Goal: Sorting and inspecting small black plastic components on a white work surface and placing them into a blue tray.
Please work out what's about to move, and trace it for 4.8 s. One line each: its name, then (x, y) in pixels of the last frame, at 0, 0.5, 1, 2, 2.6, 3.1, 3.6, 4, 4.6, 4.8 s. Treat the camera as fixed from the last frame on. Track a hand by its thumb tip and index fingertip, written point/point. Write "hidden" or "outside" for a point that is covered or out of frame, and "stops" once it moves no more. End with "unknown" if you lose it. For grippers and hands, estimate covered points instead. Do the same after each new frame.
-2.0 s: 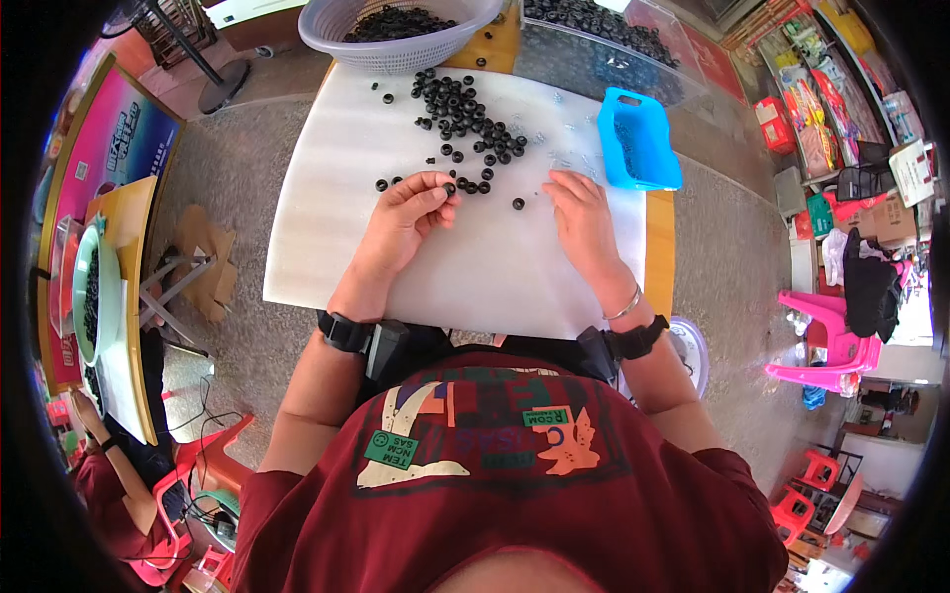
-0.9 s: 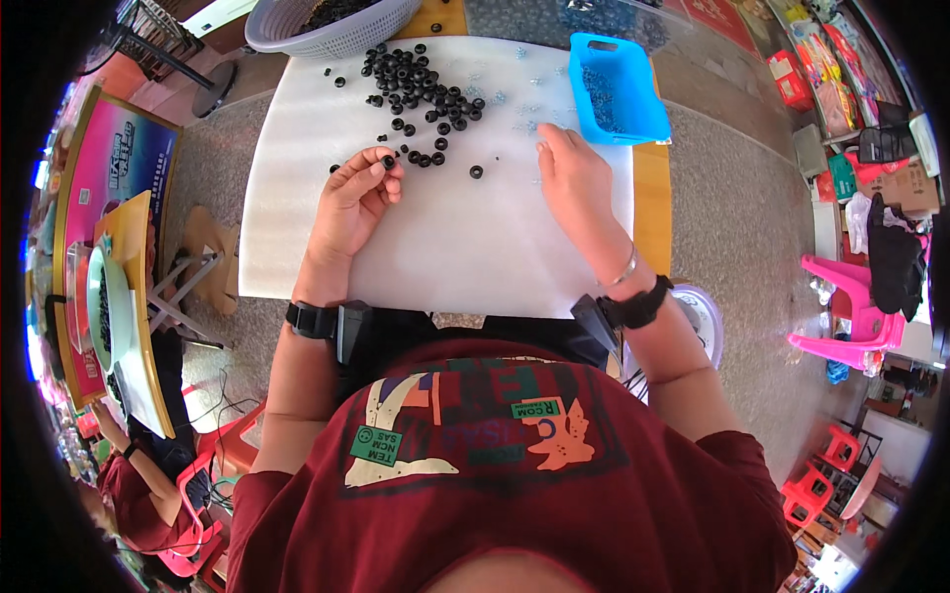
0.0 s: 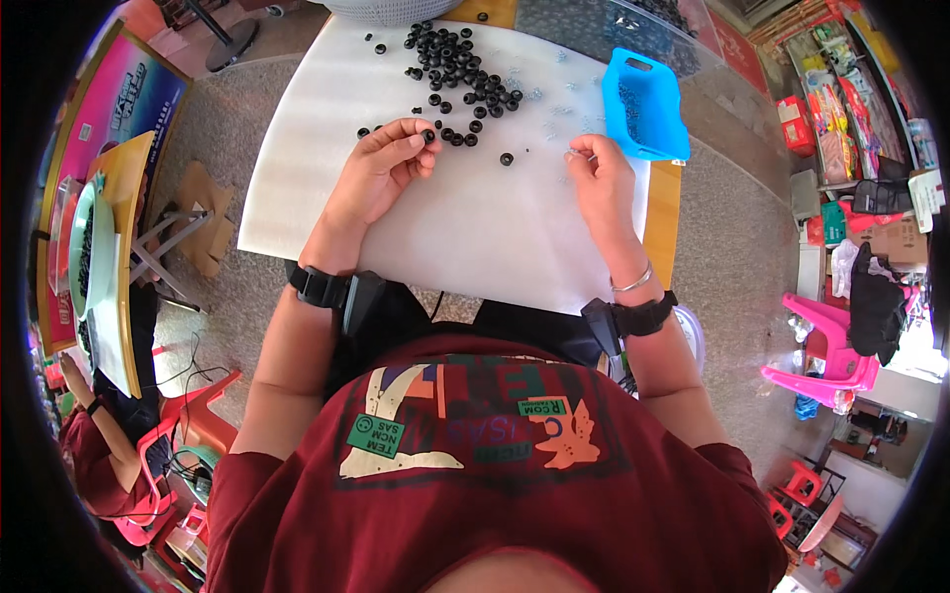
small metal spring: (576, 154) (547, 148) (493, 148) (493, 152) (492, 155) hidden hidden hidden hidden hidden
left hand: (417, 137)/(431, 130) (418, 137)/(435, 128) (472, 139)/(479, 154) (483, 152)/(487, 157) (486, 156)/(490, 163) (484, 153)/(488, 157) (483, 147)/(486, 158) (489, 152)/(489, 165) (492, 166)/(491, 159) (489, 165)/(492, 156)
right hand: (572, 159)/(576, 150) (547, 152)/(549, 143) (499, 155)/(504, 138) (502, 160)/(506, 155) (497, 159)/(508, 162) (512, 157)/(520, 149) (531, 148)/(537, 144) (494, 161)/(506, 164) (557, 150)/(564, 139) (546, 154)/(549, 140)

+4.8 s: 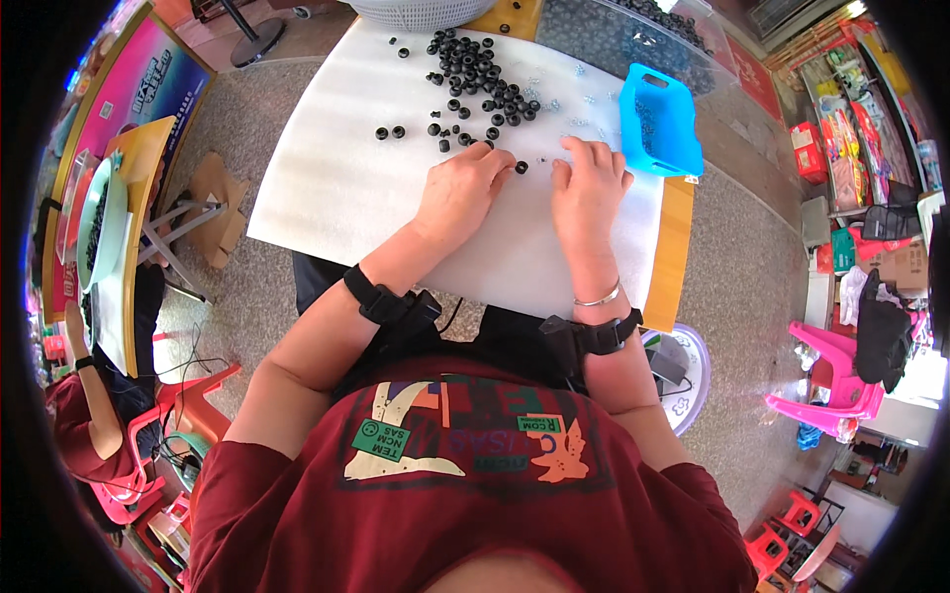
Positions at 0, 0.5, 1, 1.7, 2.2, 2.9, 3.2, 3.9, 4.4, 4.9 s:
black plastic wheel: hidden hidden hidden (447, 143) (457, 152) (467, 161) (468, 162) (469, 161) (468, 160) (458, 149)
left hand: (503, 172)/(507, 163) (512, 156)/(506, 150) (517, 164)/(516, 156) (455, 144)/(468, 129) (459, 156)/(478, 139) (465, 168)/(488, 156) (465, 168)/(489, 158) (470, 170)/(490, 157) (470, 169)/(490, 156) (458, 154)/(479, 139)
right hand: (561, 165)/(564, 151) (539, 161)/(541, 156) (533, 159)/(539, 169) (556, 166)/(555, 153) (611, 173)/(611, 160) (568, 205)/(584, 182) (614, 217)/(619, 201) (603, 199)/(608, 189) (601, 197)/(606, 187) (607, 193)/(614, 182)

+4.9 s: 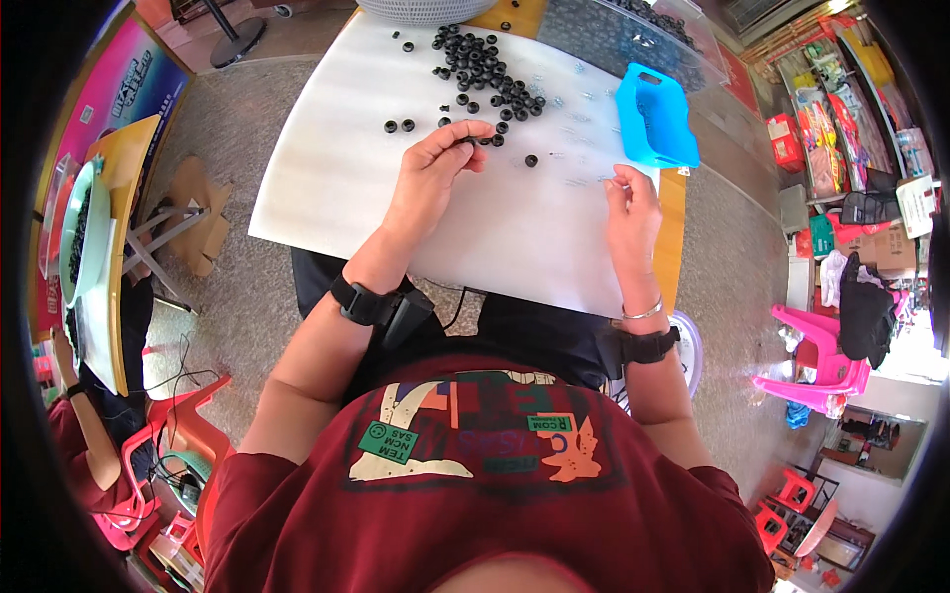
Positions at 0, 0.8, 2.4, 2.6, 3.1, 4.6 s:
black plastic wheel: (469, 142) (449, 151) (442, 145) (442, 149) (445, 146) (437, 141)
left hand: (470, 147)/(490, 133) (442, 156)/(453, 141) (432, 150)/(444, 139) (434, 153)/(447, 140) (430, 147)/(448, 134) (426, 141)/(444, 130)
right hand: (608, 185)/(615, 175) (518, 144)/(515, 142) (545, 161)/(541, 160) (517, 161)/(514, 158) (471, 136)/(470, 127) (454, 106)/(451, 103)

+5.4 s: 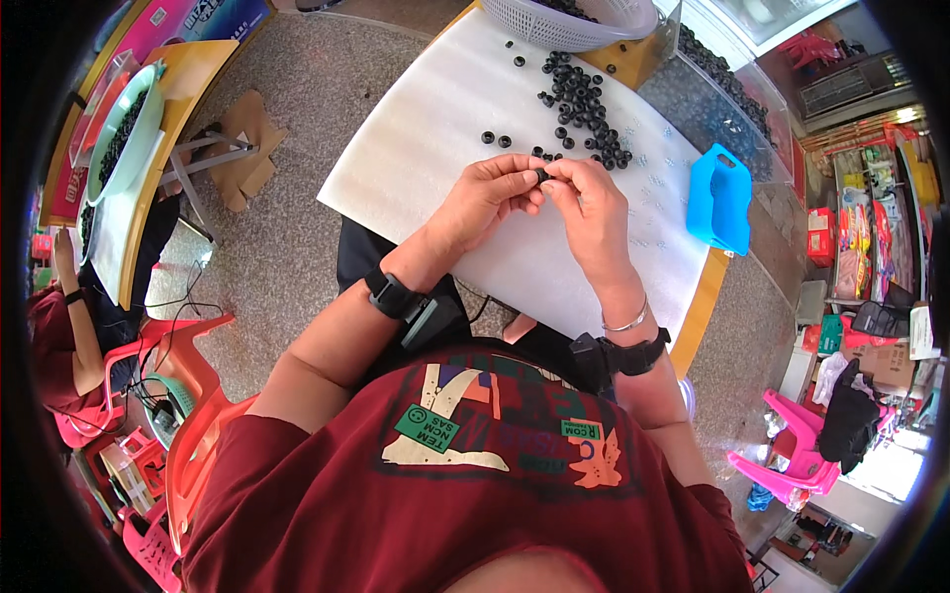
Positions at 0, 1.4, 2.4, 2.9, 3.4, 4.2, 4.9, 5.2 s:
black plastic wheel: (540, 175) (538, 203) hidden hidden hidden hidden hidden hidden
black plastic wheel: (608, 211) (608, 211) (608, 211) (608, 211) (561, 204) (546, 184) stops
left hand: (530, 172)/(547, 169) (533, 193)/(549, 194) (528, 176)/(543, 171) (529, 175)/(548, 173) (549, 204)/(556, 198) (533, 182)/(549, 176) stops
right hand: (554, 185)/(555, 174) (547, 217)/(546, 201) (706, 116)/(714, 107) (618, 212)/(622, 202) (560, 210)/(560, 197) (634, 242)/(635, 233) (556, 207)/(555, 191) (579, 192)/(581, 179)

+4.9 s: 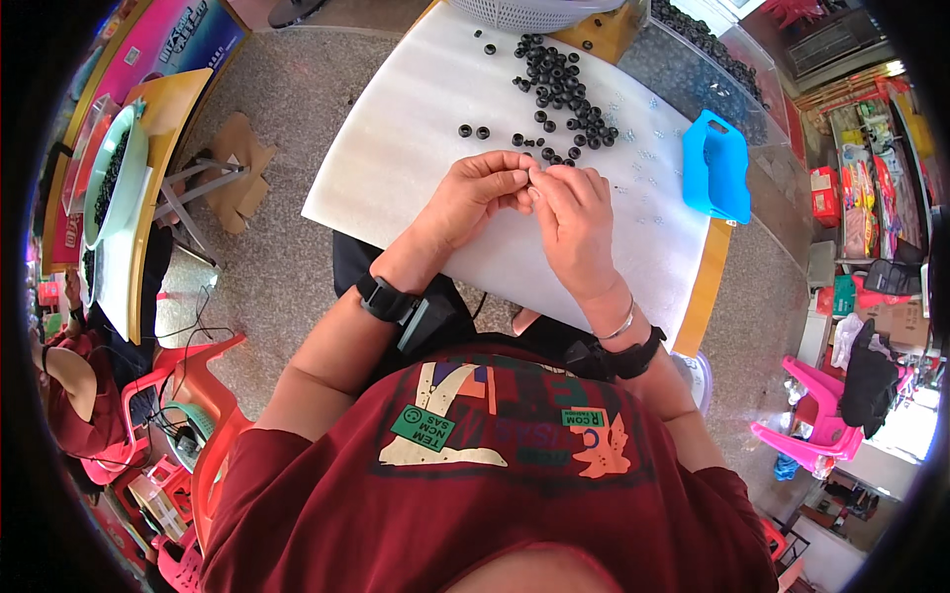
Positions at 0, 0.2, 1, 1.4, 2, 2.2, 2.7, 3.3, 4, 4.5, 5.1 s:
left hand: (520, 170)/(535, 167) (517, 166)/(534, 162) (515, 164)/(531, 158) (513, 164)/(531, 157) (515, 162)/(530, 156) (517, 164)/(532, 159) (518, 165)/(531, 159) (530, 181)/(539, 175) (523, 173)/(536, 173) (527, 175)/(544, 187) (508, 156)/(526, 167)
right hand: (541, 193)/(538, 177) (565, 174)/(565, 161) (543, 148)/(540, 134) (546, 142)/(543, 134) (549, 165)/(543, 159) (546, 167)/(541, 157) (547, 174)/(546, 161) (552, 189)/(545, 176) (539, 193)/(542, 180) (530, 196)/(543, 189) (535, 183)/(539, 172)

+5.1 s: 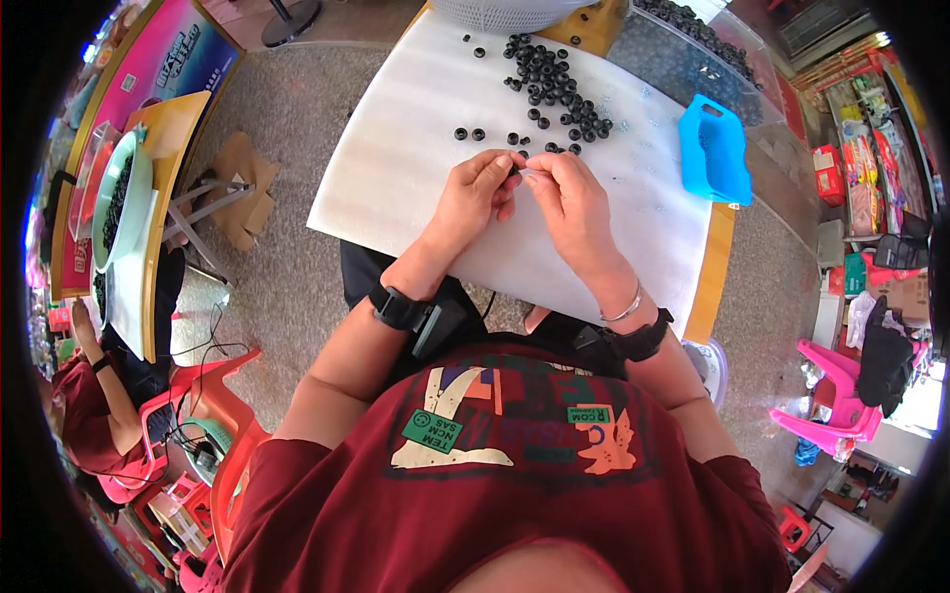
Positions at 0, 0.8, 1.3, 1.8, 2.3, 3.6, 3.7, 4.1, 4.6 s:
black plastic wheel: hidden hidden hidden hidden (573, 155) (571, 159) (571, 157) (539, 170) (527, 172)
left hand: (505, 156)/(524, 165) (515, 166)/(533, 160) (514, 165)/(532, 163) (525, 172)/(540, 171) (510, 156)/(530, 154) (507, 151)/(511, 167) (507, 151)/(513, 167) (524, 170)/(533, 159) (521, 171)/(533, 161)
right hand: (533, 180)/(536, 169) (546, 175)/(540, 163) (547, 174)/(543, 162) (540, 185)/(533, 163) (547, 188)/(545, 171) (574, 167)/(582, 158) (572, 167)/(581, 159) (547, 173)/(550, 171) (558, 170)/(559, 168)

